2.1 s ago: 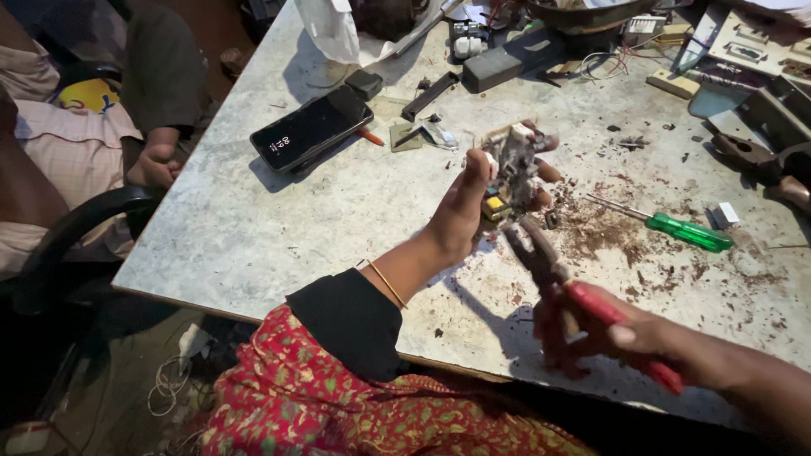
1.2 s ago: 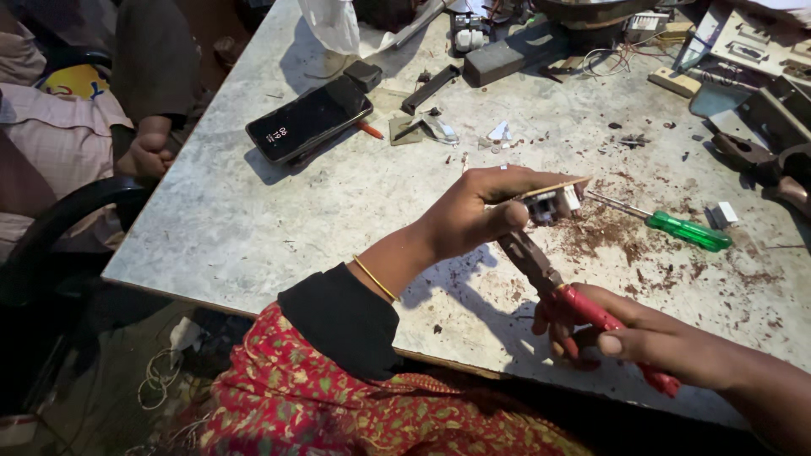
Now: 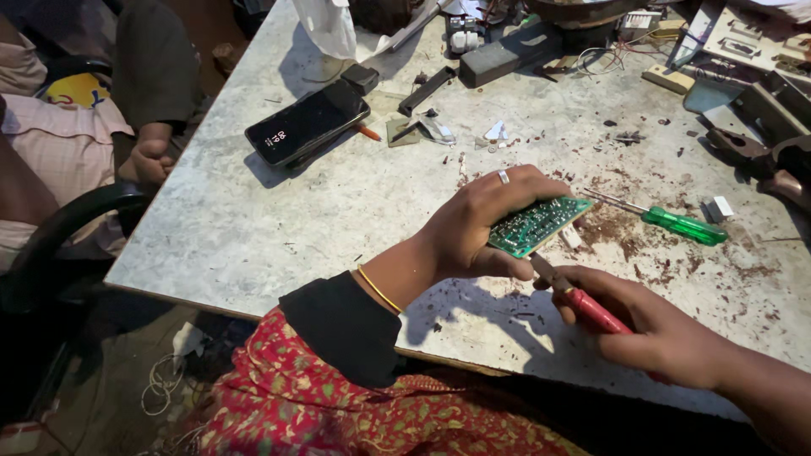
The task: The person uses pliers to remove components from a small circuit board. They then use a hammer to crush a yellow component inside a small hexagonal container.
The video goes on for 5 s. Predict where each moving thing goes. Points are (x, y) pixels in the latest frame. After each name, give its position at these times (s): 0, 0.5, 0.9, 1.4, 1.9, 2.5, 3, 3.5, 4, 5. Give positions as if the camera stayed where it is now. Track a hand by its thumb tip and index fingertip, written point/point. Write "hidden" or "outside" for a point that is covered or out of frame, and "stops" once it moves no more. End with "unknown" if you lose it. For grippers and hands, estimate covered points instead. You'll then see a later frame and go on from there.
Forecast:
small circuit board: (535, 225) (501, 169) (486, 175) (509, 188) (540, 222) (548, 236) (539, 224) (548, 225) (497, 179) (515, 172)
red-handled pliers: (565, 289) (580, 239) (566, 245) (595, 247) (650, 214) (648, 202) (639, 188) (635, 196) (683, 184) (549, 280)
left hand: (527, 287)/(558, 194) (456, 141)/(524, 134) (440, 117)/(526, 151) (482, 151)/(541, 148) (549, 215)/(577, 220) (553, 233)/(579, 271) (554, 218)/(572, 255) (579, 263)/(588, 236) (529, 174)/(537, 162) (501, 195)/(534, 145)
right hand: (602, 347)/(549, 272) (583, 283)/(586, 218) (592, 277)/(567, 236) (600, 268)/(598, 232) (645, 242)/(655, 217) (651, 230)/(650, 210) (640, 229)/(626, 233) (650, 224)/(622, 230) (691, 271)/(638, 200) (605, 347)/(551, 312)

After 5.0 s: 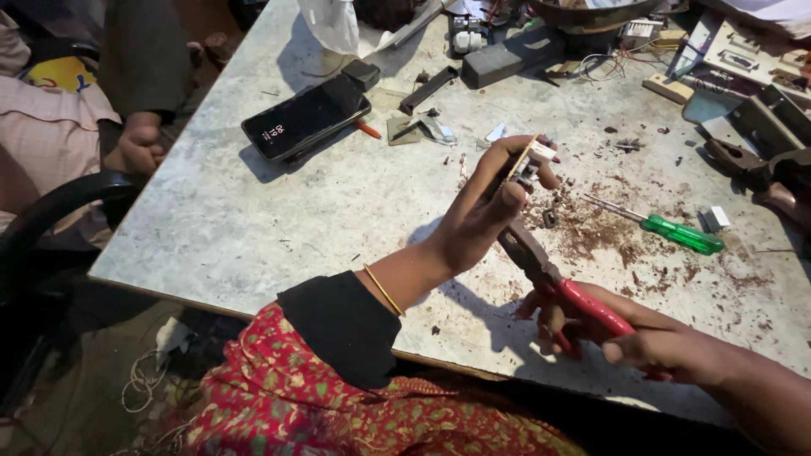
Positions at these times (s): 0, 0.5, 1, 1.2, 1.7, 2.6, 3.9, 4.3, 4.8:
small circuit board: (525, 171) (514, 170) (520, 185) (522, 187) (524, 186) (468, 161) (502, 168) (489, 177) (542, 229)
red-handled pliers: (551, 281) (553, 279) (564, 281) (564, 285) (560, 283) (590, 233) (561, 263) (571, 282) (641, 206)
left hand: (512, 193)/(543, 145) (527, 207)/(523, 142) (532, 221)/(530, 150) (525, 231)/(534, 148) (527, 233)/(532, 149) (426, 110)/(489, 127) (488, 142)/(526, 136) (458, 118)/(528, 144) (535, 166)/(585, 209)
right hand: (608, 350)/(551, 314) (582, 341)/(555, 311) (598, 355)/(556, 295) (593, 350)/(554, 290) (588, 343)/(558, 265) (594, 277)/(598, 219) (591, 282)/(581, 252) (583, 291)/(575, 255) (628, 248)/(625, 225)

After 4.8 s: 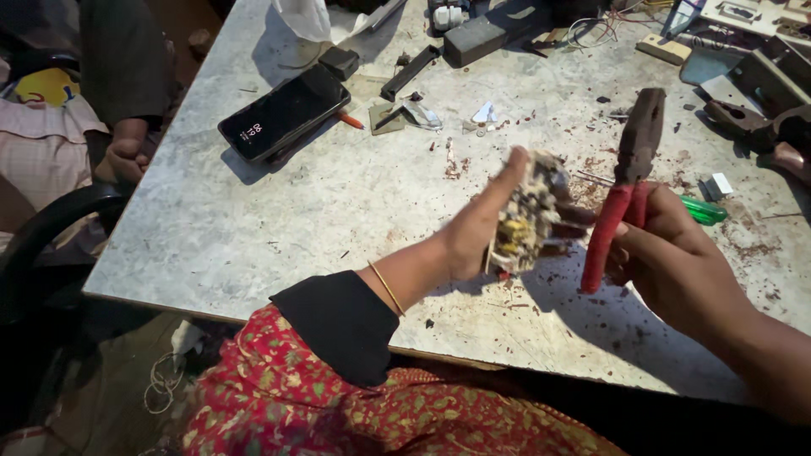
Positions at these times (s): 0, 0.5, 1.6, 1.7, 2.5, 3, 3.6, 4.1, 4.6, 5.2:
small circuit board: (526, 215) (537, 237) (494, 164) (492, 161) (520, 164) (530, 176) (533, 193) (531, 198) (524, 178) (457, 151)
red-handled pliers: (629, 184) (619, 183) (572, 244) (584, 238) (570, 253) (563, 260) (566, 268) (568, 275) (564, 259) (552, 221)
left hand: (512, 152)/(570, 191) (533, 173)/(591, 213) (477, 157)/(528, 134) (477, 159)/(524, 127) (534, 201)/(540, 143) (555, 209)/(554, 167) (546, 232)/(558, 177) (535, 248)/(554, 188) (535, 218)/(534, 157) (401, 92)/(487, 120)
right hand: (617, 229)/(613, 205) (600, 238)/(611, 205) (581, 282)/(589, 250) (593, 279)/(602, 237) (577, 291)/(579, 239) (566, 293)/(569, 247) (597, 316)/(561, 259) (577, 314)/(548, 259) (577, 297)/(551, 242) (549, 261)/(564, 214)

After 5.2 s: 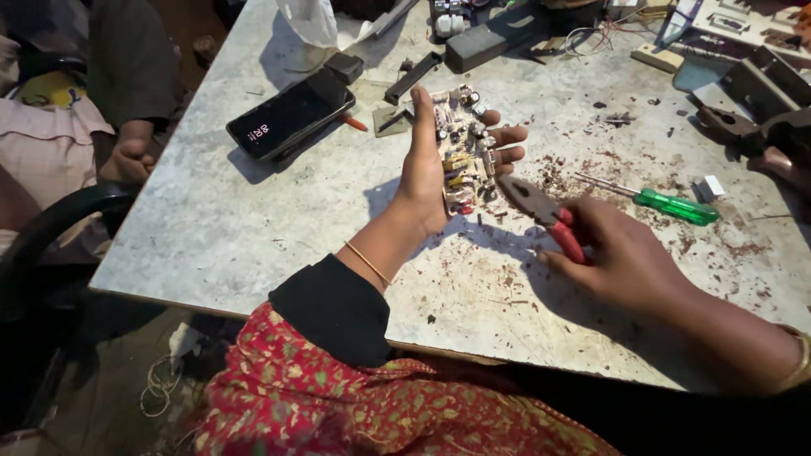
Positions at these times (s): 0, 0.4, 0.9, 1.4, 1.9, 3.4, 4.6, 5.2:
small circuit board: (463, 149) (504, 173) (541, 228) (526, 219) (499, 175) (467, 155) (508, 183) (506, 182)
red-handled pliers: (555, 220) (615, 188) (607, 193) (610, 173) (607, 180) (590, 242) (591, 234) (587, 234)
left hand: (408, 90)/(493, 119) (472, 109)/(539, 157) (535, 163)/(594, 204) (516, 148)/(576, 212) (469, 121)/(526, 156) (410, 99)/(508, 119) (468, 125)/(550, 151) (465, 126)/(543, 148)
right hand: (552, 260)/(567, 214) (604, 227)/(612, 202) (596, 239)/(605, 209) (608, 225)/(602, 206) (608, 232)/(609, 202) (608, 327)/(535, 309) (571, 302)/(547, 237) (568, 304)/(569, 269)

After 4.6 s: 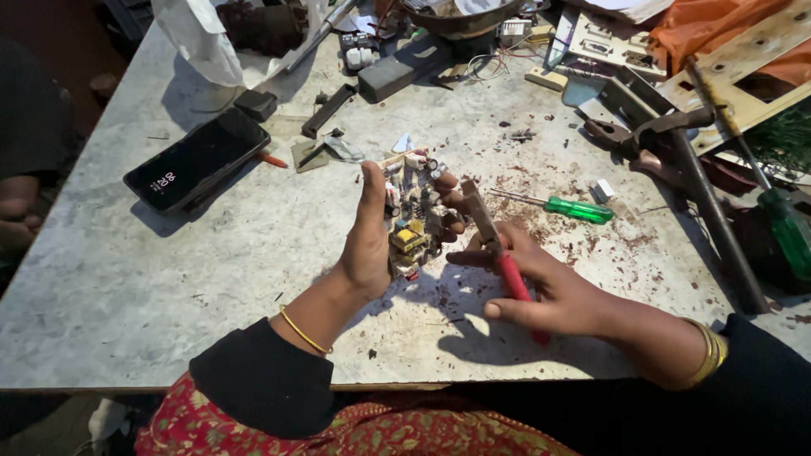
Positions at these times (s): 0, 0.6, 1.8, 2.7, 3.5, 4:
small circuit board: (412, 213) (410, 211) (409, 211) (409, 208) (420, 218) (432, 226)
red-handled pliers: (497, 250) (494, 249) (482, 253) (473, 260) (467, 250) (476, 265)
left hand: (364, 162)/(446, 179) (362, 164)/(440, 177) (367, 162)/(446, 180) (378, 166)/(438, 177) (399, 174)/(423, 177) (403, 184)/(458, 214)
right hand: (488, 316)/(460, 256) (487, 319)/(485, 283) (485, 333)/(469, 270) (491, 323)/(481, 272) (496, 288)/(486, 216) (495, 319)/(485, 241)

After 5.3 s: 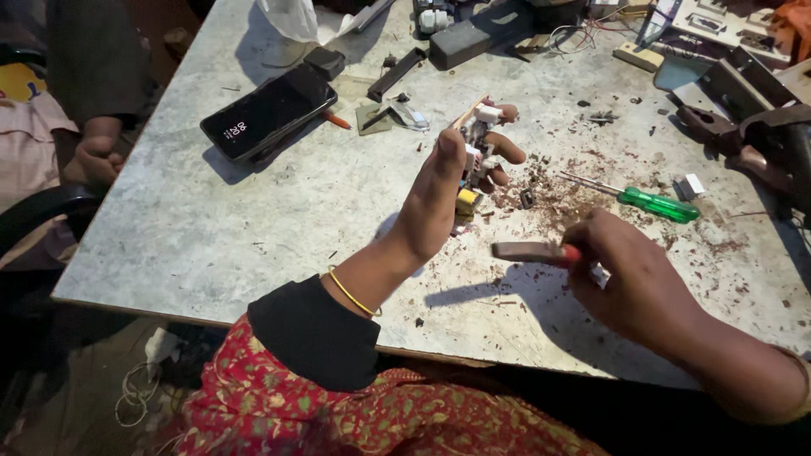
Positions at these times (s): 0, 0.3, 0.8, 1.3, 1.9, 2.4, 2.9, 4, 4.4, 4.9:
small circuit board: (475, 162) (503, 207) (522, 231) (504, 202) (500, 193) (481, 180) (444, 165) (476, 184) (474, 167) (447, 173)
red-handled pliers: (558, 255) (612, 211) (639, 193) (577, 198) (558, 214) (555, 216) (538, 248) (523, 265) (526, 265) (534, 262)
left hand: (443, 138)/(512, 116) (486, 156)/(545, 180) (518, 183)/(575, 237) (517, 190)/(539, 173) (537, 220)/(538, 161) (499, 168)/(518, 156) (382, 102)/(493, 103) (462, 242)/(528, 136) (454, 210)/(513, 135) (381, 103)/(496, 124)
right hand: (569, 265)/(570, 246) (593, 256)/(595, 221) (604, 237)/(617, 213) (587, 236)/(572, 227) (560, 266)/(542, 239) (577, 266)/(537, 250) (576, 298)/(527, 272) (556, 311)/(517, 270) (554, 308)/(520, 262) (565, 302)/(523, 266)

